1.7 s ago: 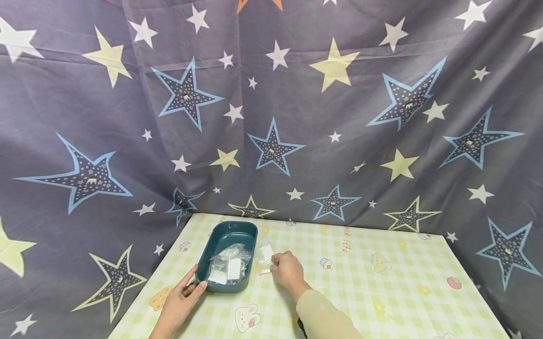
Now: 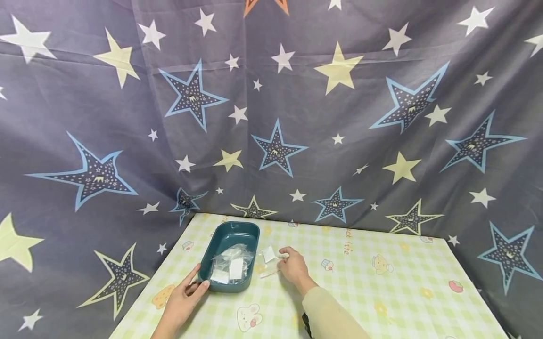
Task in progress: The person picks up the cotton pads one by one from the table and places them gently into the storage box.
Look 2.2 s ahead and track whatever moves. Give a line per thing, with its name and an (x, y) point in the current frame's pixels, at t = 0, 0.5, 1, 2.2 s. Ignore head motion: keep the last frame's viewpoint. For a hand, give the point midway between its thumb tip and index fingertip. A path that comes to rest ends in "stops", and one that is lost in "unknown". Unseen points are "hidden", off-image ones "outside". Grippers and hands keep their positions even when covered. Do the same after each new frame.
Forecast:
white cotton pad in clear wrapper: (269, 259) (270, 265) (270, 253) (238, 252)
right hand: (272, 256) (271, 261) (269, 237) (238, 260)

